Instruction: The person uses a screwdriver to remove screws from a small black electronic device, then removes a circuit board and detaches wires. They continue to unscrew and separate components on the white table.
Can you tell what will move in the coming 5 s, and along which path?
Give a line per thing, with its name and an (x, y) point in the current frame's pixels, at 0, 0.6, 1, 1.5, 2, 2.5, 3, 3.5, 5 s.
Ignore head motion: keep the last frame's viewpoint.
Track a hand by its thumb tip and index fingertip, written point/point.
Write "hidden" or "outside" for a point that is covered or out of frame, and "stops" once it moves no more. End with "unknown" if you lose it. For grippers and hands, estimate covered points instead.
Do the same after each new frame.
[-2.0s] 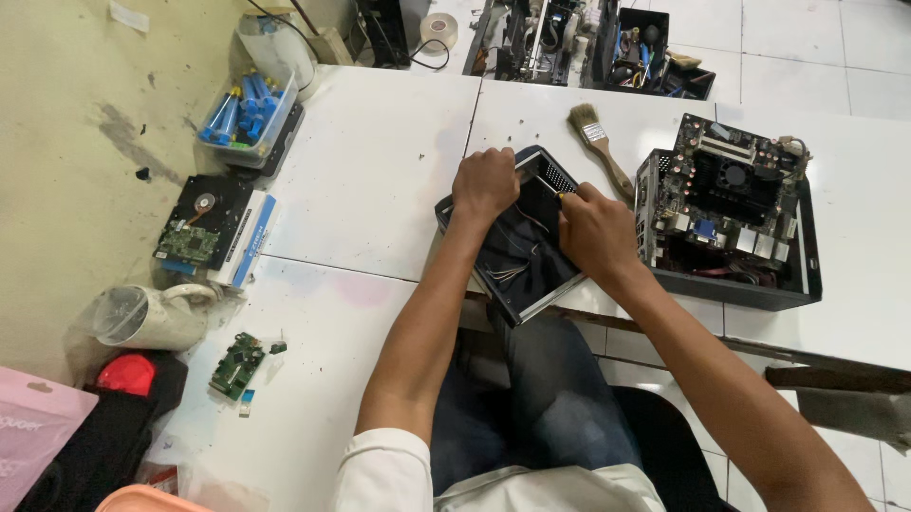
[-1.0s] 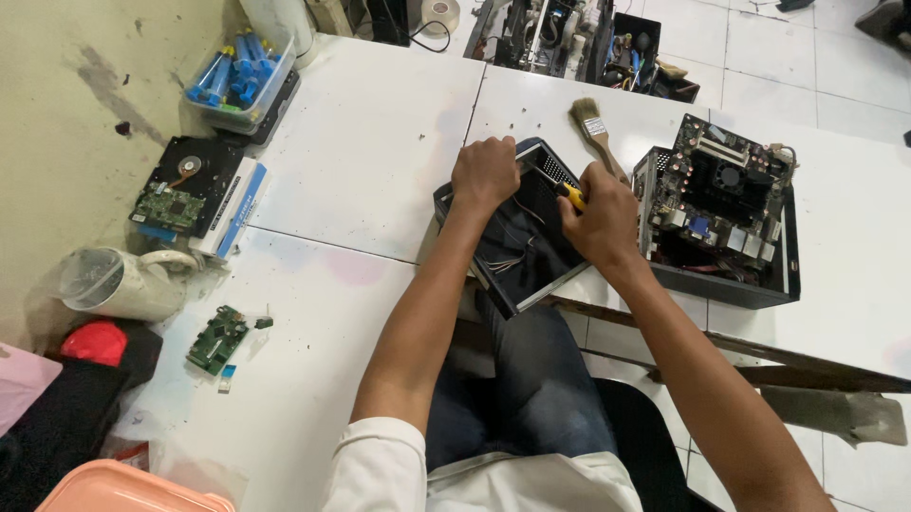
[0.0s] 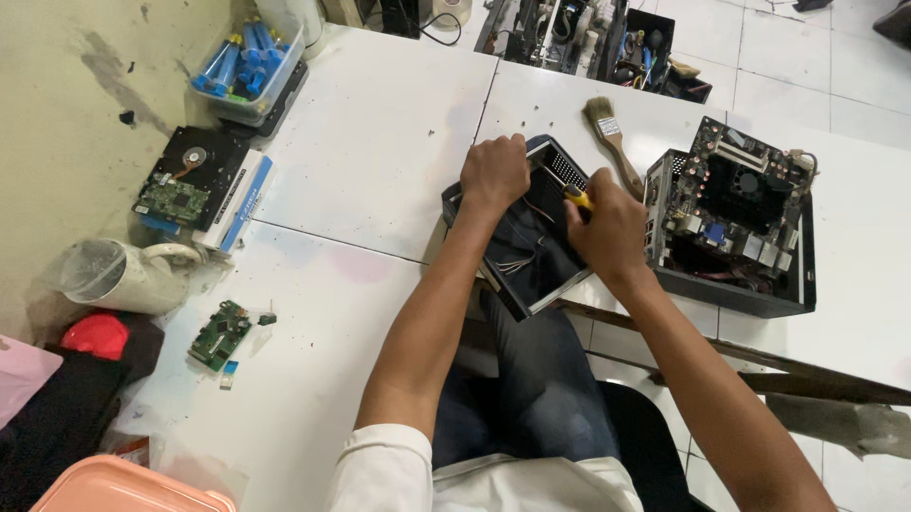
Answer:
right hand: (567, 206)/(590, 196) (575, 194)/(602, 183) (570, 208)/(582, 193) (571, 204)/(580, 191) (567, 201)/(588, 189) (569, 201)/(593, 183) (572, 195)/(595, 178) (563, 197)/(589, 190) (568, 208)/(585, 183)

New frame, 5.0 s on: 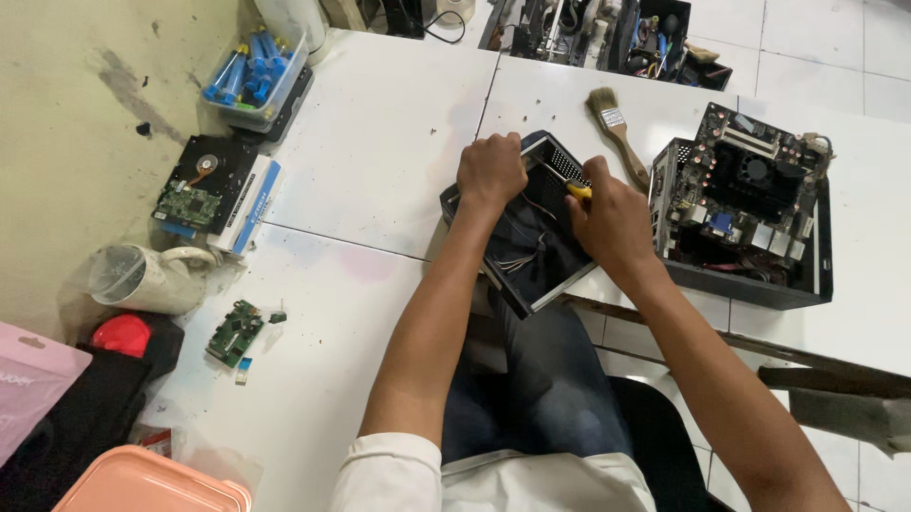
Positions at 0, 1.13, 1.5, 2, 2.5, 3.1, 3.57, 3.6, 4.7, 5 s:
yellow-handled screwdriver: (576, 191) (580, 191) (575, 193) (573, 210) (571, 226) stops
left hand: (528, 153)/(509, 154) (520, 157)/(512, 154) (519, 158)/(511, 153) (515, 155)/(510, 153) (523, 153)/(510, 157) (515, 159)/(511, 161) (509, 164)/(509, 161) (509, 164)/(509, 161) (512, 152)/(503, 126) (498, 119)/(499, 108)
right hand: (570, 201)/(586, 176) (571, 197)/(589, 169) (573, 209)/(582, 172) (537, 175)/(547, 175) (528, 169)/(539, 179) (539, 180)/(546, 174) (518, 182)/(522, 181) (518, 182)/(519, 177) (521, 115)/(519, 87) (510, 128)/(506, 89)

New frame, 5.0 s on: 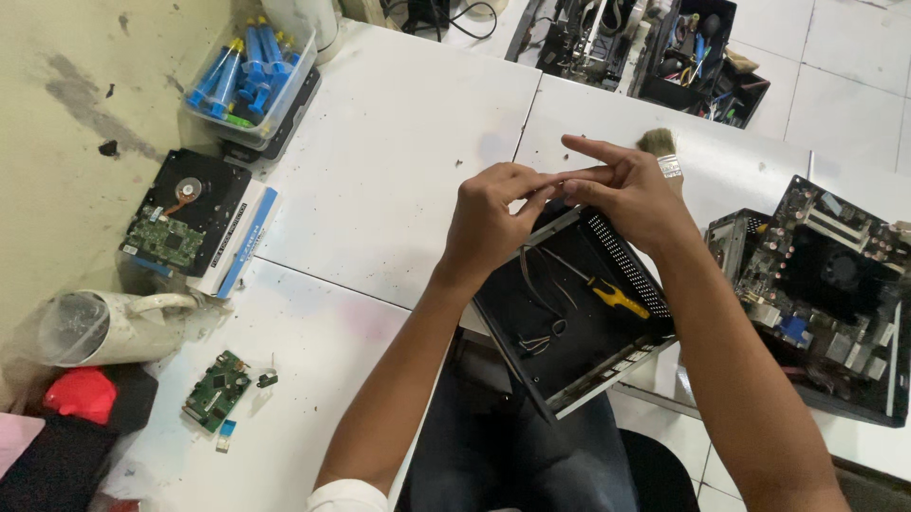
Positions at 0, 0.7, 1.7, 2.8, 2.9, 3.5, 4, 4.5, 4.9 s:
yellow-handled screwdriver: (604, 290) (604, 290) (604, 290) (582, 290) (587, 292) (627, 259) stops
black front panel with circuit board and wires: (530, 228) (530, 228) (530, 228) (530, 228) (530, 228) (533, 224) (536, 219) (510, 204) (486, 183)
left hand: (554, 186)/(558, 174) (487, 144)/(484, 143) (449, 150)/(453, 153) (408, 152)/(392, 115) (402, 168)/(392, 142) (535, 270)/(532, 246) (531, 249)/(530, 238) (507, 216)/(492, 191) (485, 198)/(475, 172)
right hand: (563, 190)/(561, 140) (561, 185)/(565, 134) (586, 171)/(577, 151) (588, 309)/(604, 290) (587, 315)/(602, 295) (623, 277)/(640, 269) (623, 277)/(644, 276) stops

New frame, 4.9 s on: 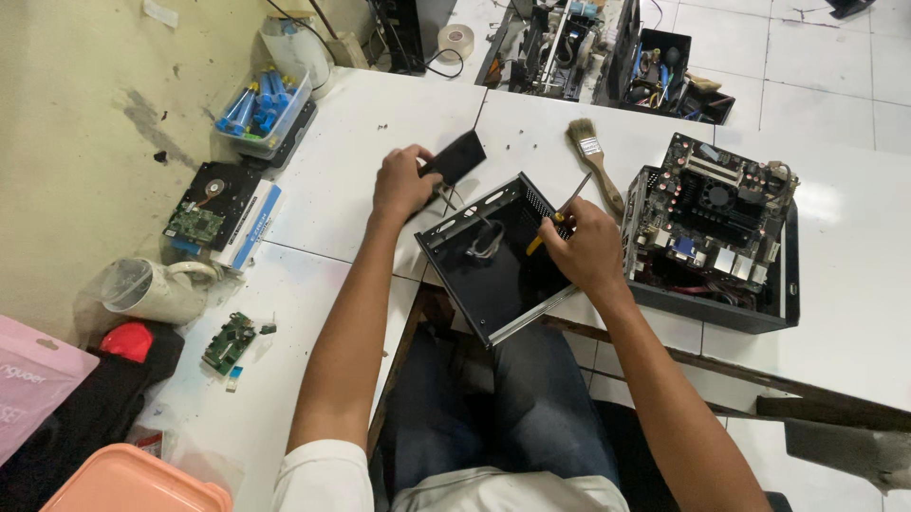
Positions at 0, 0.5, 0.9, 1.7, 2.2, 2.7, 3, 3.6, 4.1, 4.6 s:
black open metal case: (503, 257) (501, 258) (500, 267) (499, 290) (510, 234) (512, 230) (510, 230) (481, 241) stops
yellow-handled screwdriver: (558, 218) (556, 221) (551, 231) (545, 243) (563, 201) (565, 198) (561, 196) (547, 159) (427, 241) (373, 225)
black front panel with circuit board and wires: (441, 169) (362, 154) (312, 171) (300, 198) (320, 237) (364, 263) (356, 278) (373, 276) (372, 284) (375, 285)
left hand: (439, 179)/(430, 160) (362, 148)/(354, 133) (308, 170)/(290, 159) (289, 193)/(252, 194) (300, 229)/(289, 221) (350, 257)/(330, 264) (341, 289)/(310, 324) (378, 302)/(351, 256) (397, 280)/(396, 261) (395, 280)/(395, 268)
right hand: (544, 224)/(563, 225) (547, 222)/(560, 219) (541, 230)/(543, 223) (533, 248)/(534, 244) (552, 207)/(561, 206) (559, 199)/(564, 197) (556, 194)/(561, 198) (539, 159)/(532, 190) (446, 252)/(430, 233) (376, 239)/(371, 210)

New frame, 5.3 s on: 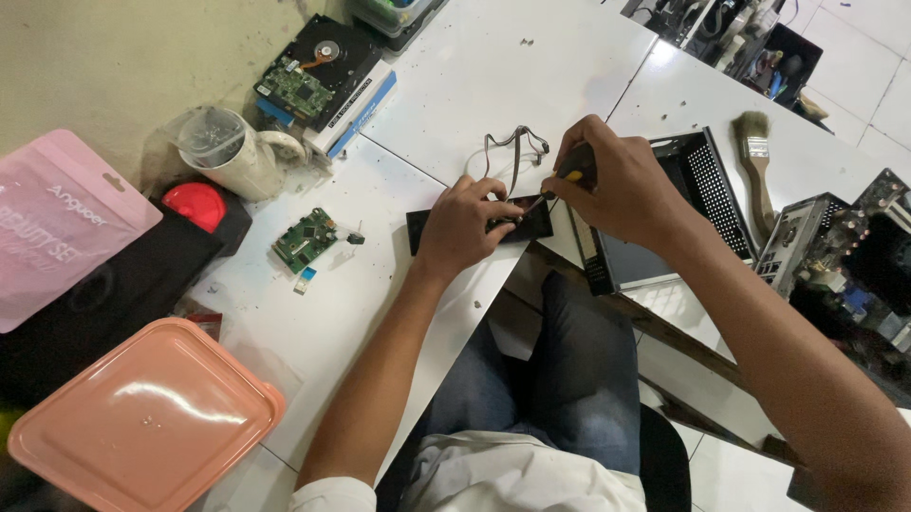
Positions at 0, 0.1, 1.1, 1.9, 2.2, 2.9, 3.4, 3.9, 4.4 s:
yellow-handled screwdriver: (568, 176) (567, 177) (562, 174) (540, 185) (546, 183) (515, 206) (575, 219) (540, 188) hidden
left hand: (510, 227)/(520, 214) (510, 228)/(519, 213) (510, 227)/(519, 215) (509, 226)/(517, 214) (509, 227)/(517, 213) (506, 227)/(526, 210) (520, 230)/(530, 212) (528, 208)/(541, 192) (536, 211)/(541, 209)
right hand: (555, 185)/(566, 150) (553, 185)/(564, 149) (549, 186)/(558, 149) (537, 178)/(526, 169) (544, 186)/(526, 166) (521, 199)/(511, 205) (543, 195)/(526, 154) (545, 184)/(565, 188) (535, 201)/(546, 200)

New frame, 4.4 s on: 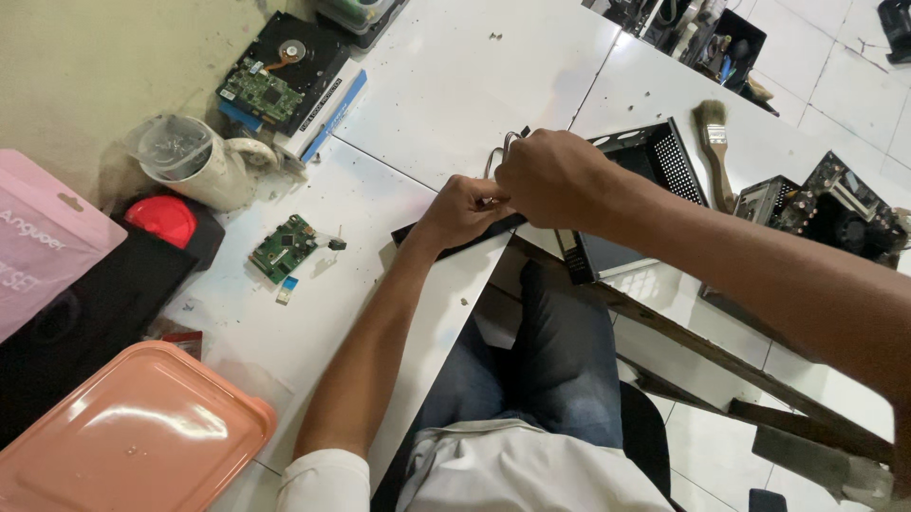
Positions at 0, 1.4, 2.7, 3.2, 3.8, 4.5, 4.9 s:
yellow-handled screwdriver: hidden (528, 183) (519, 187) (532, 162) (531, 174) (531, 188) (527, 189)
right hand: (514, 196)/(524, 196) (521, 209)/(508, 165) (518, 187)/(520, 163) (516, 174)/(524, 134) (510, 201)/(500, 202) (533, 188)/(520, 181) (518, 167)/(528, 161)

